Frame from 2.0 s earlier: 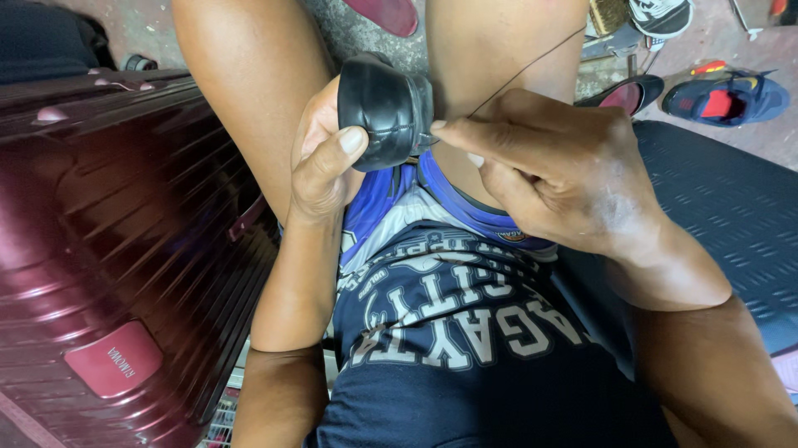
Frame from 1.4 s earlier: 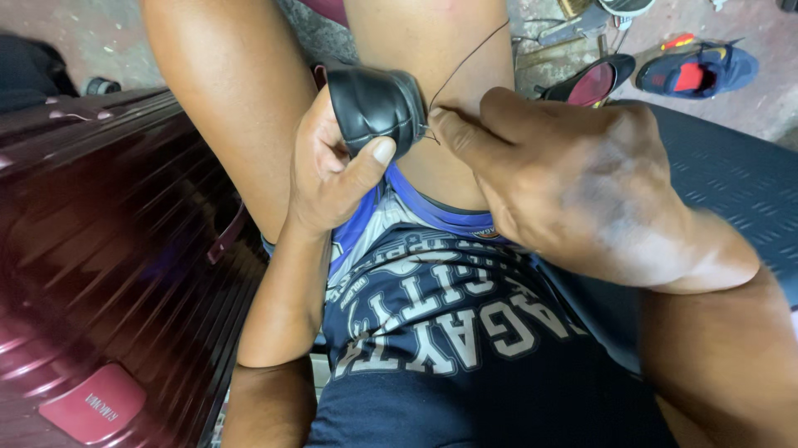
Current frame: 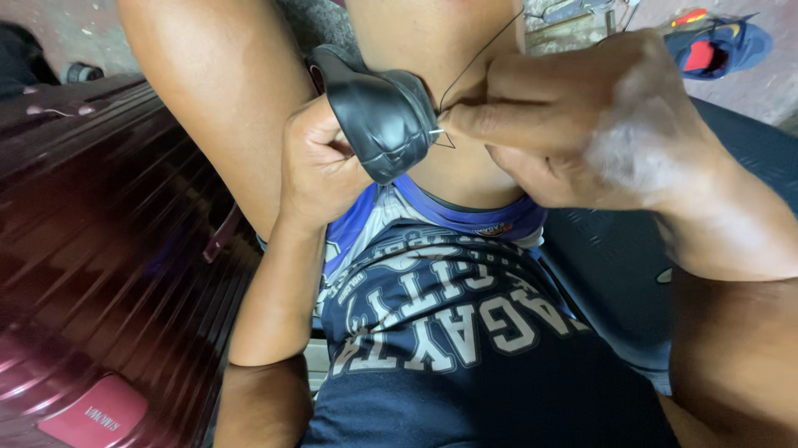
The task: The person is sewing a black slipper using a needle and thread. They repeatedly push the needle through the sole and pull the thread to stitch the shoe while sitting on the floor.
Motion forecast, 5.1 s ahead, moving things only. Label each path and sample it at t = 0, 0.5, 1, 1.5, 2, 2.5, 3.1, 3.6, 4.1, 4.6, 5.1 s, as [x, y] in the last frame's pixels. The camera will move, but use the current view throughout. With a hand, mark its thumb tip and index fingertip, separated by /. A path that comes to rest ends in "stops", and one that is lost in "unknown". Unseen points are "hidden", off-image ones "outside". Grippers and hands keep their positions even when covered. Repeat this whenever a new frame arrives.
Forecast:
black leather slipper: [380, 118] [378, 118] [382, 109] [393, 103] [375, 110] [379, 106] [364, 114] [370, 117] [368, 118] [371, 117] [368, 109]
wooden-handled sewing awl: [438, 131] [429, 136] [514, 118] [543, 92] [523, 92] [553, 89] [421, 129] [421, 132] [421, 133] [441, 122] [422, 127]
black thread: [474, 57] [474, 57] [479, 68] [464, 138] [409, 162] [457, 139] [488, 36] [478, 45] [472, 50] [459, 76] [451, 69]
left hand: [406, 144]/[392, 128] [409, 147]/[399, 130] [290, 139]/[298, 138] [414, 136]/[401, 118] [285, 164]/[282, 153] [371, 150]/[357, 145] [345, 127]/[373, 120] [370, 140]/[382, 125] [372, 146]/[379, 126] [356, 171]/[380, 140] [388, 153]/[386, 130]
right hand: [487, 119]/[460, 123] [444, 137]/[466, 131] [467, 114]/[479, 108] [504, 94]/[499, 92] [478, 99]/[482, 98] [509, 94]/[510, 95] [429, 135]/[433, 123] [427, 138]/[434, 123] [423, 142]/[453, 125] [435, 144]/[511, 123] [487, 151]/[462, 128]

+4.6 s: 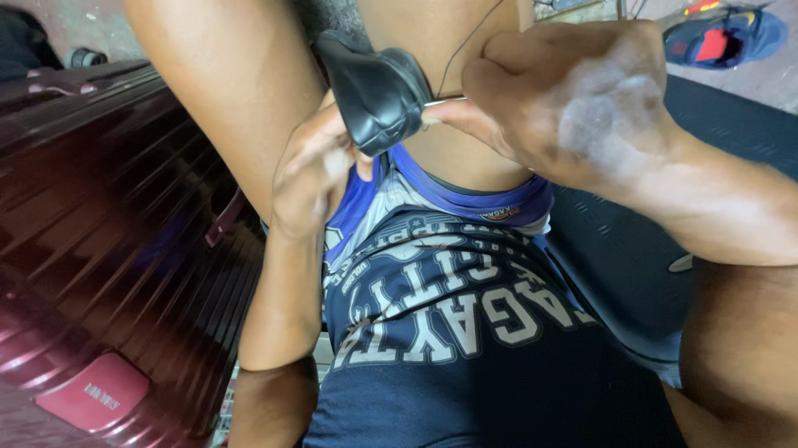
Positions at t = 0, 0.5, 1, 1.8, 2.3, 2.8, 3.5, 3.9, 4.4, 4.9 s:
black leather slipper: [374, 95] [372, 88] [375, 89] [383, 91] [390, 89] [395, 88] [381, 95] [383, 96] [389, 104] [380, 105]
wooden-handled sewing awl: [446, 101] [426, 104] [443, 99] [472, 92] [557, 89] [552, 85] [434, 101] [439, 98] [454, 99] [443, 96]
black thread: [464, 45] [456, 41] [456, 41] [287, 126] [482, 48] [494, 35] [483, 28] [485, 21] [486, 42] [458, 59]
left hand: [359, 150]/[383, 119] [392, 133]/[390, 110] [404, 126]/[398, 109] [291, 150]/[295, 147] [389, 143]/[372, 133] [397, 133]/[381, 117] [358, 109]/[381, 112] [394, 114]/[396, 123] [399, 122]/[396, 128] [395, 120]/[394, 124]
right hand: [440, 124]/[518, 101] [493, 129]/[467, 105] [461, 66]/[439, 11] [494, 99]/[506, 88] [525, 91]/[515, 85] [518, 91]/[517, 82] [451, 107]/[454, 98] [453, 104]/[456, 86] [449, 118]/[511, 93] [431, 116]/[501, 90]

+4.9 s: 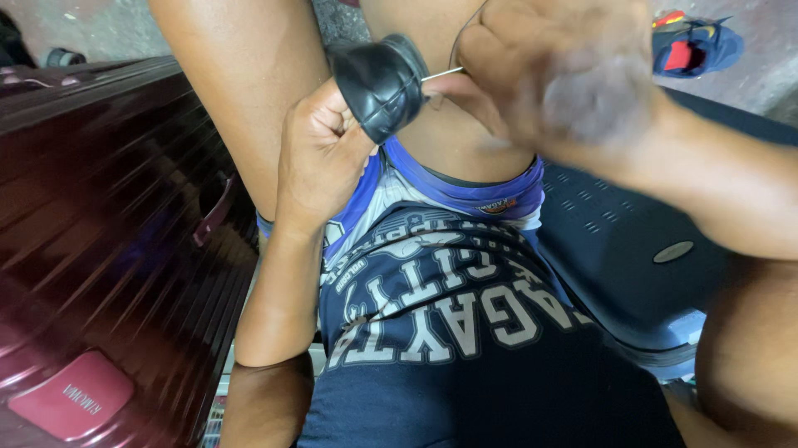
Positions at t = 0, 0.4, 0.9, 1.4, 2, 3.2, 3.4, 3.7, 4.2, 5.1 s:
black leather slipper: [377, 87] [381, 81] [366, 89] [358, 86] [362, 60] [363, 79] [356, 75] [362, 70] [366, 77] [353, 103]
wooden-handled sewing awl: [444, 73] [433, 78] [453, 73] hidden hidden hidden hidden [538, 100] [509, 104] [468, 110]
black thread: [461, 32] [473, 18] [437, 75] [432, 82] [455, 35] [419, 102] [413, 112] [417, 119] [417, 151] [408, 72]
left hand: [392, 103]/[390, 108] [388, 104]/[397, 92] [374, 103]/[381, 86] [342, 146]/[323, 120] [404, 116]/[388, 119] [340, 91]/[343, 110] [326, 92]/[325, 95] [346, 123]/[340, 51] [430, 157]/[325, 43] [426, 148]/[306, 40]
right hand: [432, 94]/[502, 68] [433, 97]/[481, 81] [447, 103]/[509, 66] [454, 109]/[494, 90] [414, 162]/[441, 125] [413, 147]/[423, 110] [409, 139]/[429, 109] [452, 128]/[467, 121] [397, 148]/[404, 126] [494, 118]/[477, 68]

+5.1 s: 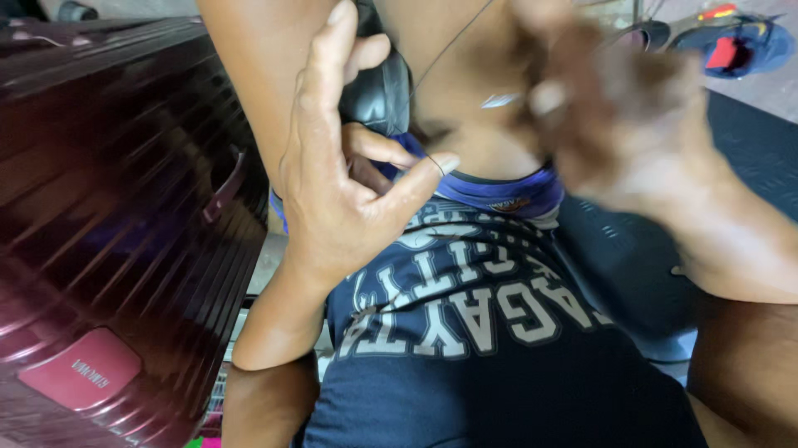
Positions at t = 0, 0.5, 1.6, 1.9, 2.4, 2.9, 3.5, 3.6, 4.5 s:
black leather slipper: [379, 87] [374, 74] [432, 32] [432, 38] [419, 30] [420, 42] [434, 27] [420, 39] [381, 35]
wooden-handled sewing awl: [501, 101] [485, 108] [564, 40] [569, 39] [517, 53] [582, 35] [551, 49] [517, 58] hidden
black thread: [443, 56] [438, 76] [281, 78] [362, 45] outside [406, 80] outside outside [456, 48]
left hand: [454, 141]/[333, 13] [318, 97]/[323, 82] [189, 80]/[189, 118] [388, 84]/[378, 62] [404, 47]/[413, 54] [299, 36]/[296, 46] [417, 56]/[419, 57] [421, 66]/[429, 52] [369, 47]/[372, 9]
right hand: [529, 112]/[518, 55] [444, 141]/[437, 41] [486, 78]/outside [484, 82]/outside [447, 85]/outside [491, 84]/outside [473, 84]/outside [446, 85]/outside [484, 59]/[506, 51]

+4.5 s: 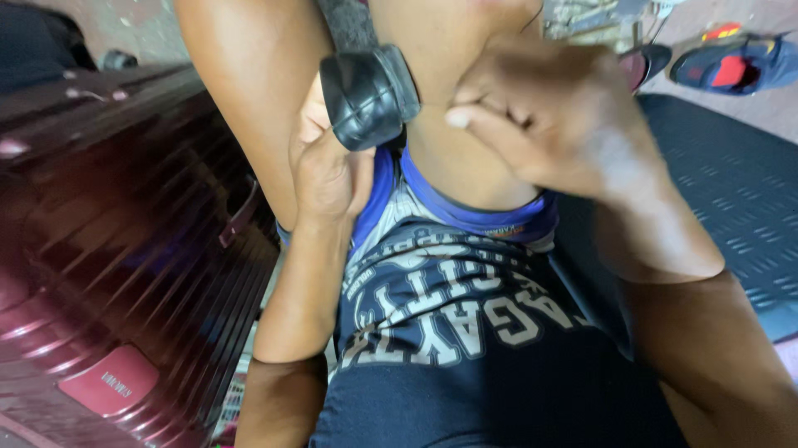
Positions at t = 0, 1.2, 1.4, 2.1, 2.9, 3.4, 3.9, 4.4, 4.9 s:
black leather slipper: [369, 97] [360, 93] [370, 113] [357, 103] [361, 97] [373, 95] [382, 86] [367, 84] [362, 74]
wooden-handled sewing awl: hidden [497, 98] [460, 126] [476, 145] [492, 165] [457, 133] [459, 119] [509, 130] [499, 152]
black thread: [434, 106] [433, 53] [436, 56] [446, 66] [472, 32] stops
left hand: [359, 108]/[361, 75] [348, 106]/[371, 78] [338, 116]/[376, 94] [335, 97]/[361, 101] [335, 103]/[361, 103] [393, 141]/[380, 149] [405, 136]/[386, 145] [369, 121]/[355, 131] [358, 108]/[347, 118]
right hand: [457, 116]/[477, 109] [429, 122]/[451, 80] [403, 157]/[433, 88] [552, 62]/[531, 53] [460, 151]/[419, 127] [410, 151]/[449, 113] [429, 129]/[455, 87] [463, 117]/[455, 91] [450, 129]/[424, 107]

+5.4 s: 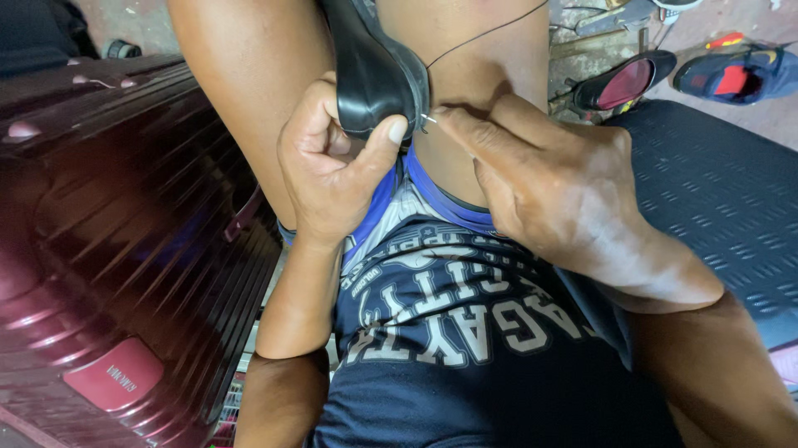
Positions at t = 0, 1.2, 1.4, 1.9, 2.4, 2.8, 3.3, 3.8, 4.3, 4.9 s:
black leather slipper: [378, 72] [378, 73] [382, 71] [387, 79] [396, 84] [397, 87] [407, 88] [405, 89] [392, 95] [394, 93]
wooden-handled sewing awl: [428, 117] [533, 119] [534, 119] [434, 111] [438, 122] [442, 121] [544, 105] [559, 112] [517, 130] [443, 123]
black thread: [484, 34] [484, 34] [484, 34] [484, 34] [484, 34] [484, 34] [486, 58] [487, 66] [489, 50] [481, 46]
left hand: [402, 121]/[374, 130] [394, 124]/[366, 122] [403, 114]/[372, 124] [412, 134]/[399, 112] [425, 136]/[414, 110] [397, 138]/[373, 124] [383, 137]/[374, 114] [357, 164]/[342, 163] [336, 101]/[358, 120] [392, 117]/[406, 94]
right hand: [474, 142]/[446, 111] [474, 118]/[444, 103] [470, 119]/[444, 106] [483, 118]/[453, 98] [474, 130]/[455, 115] [463, 125]/[482, 124] [507, 114]/[499, 101] [533, 119]/[508, 111] [475, 128]/[456, 114] [462, 129]/[455, 115]

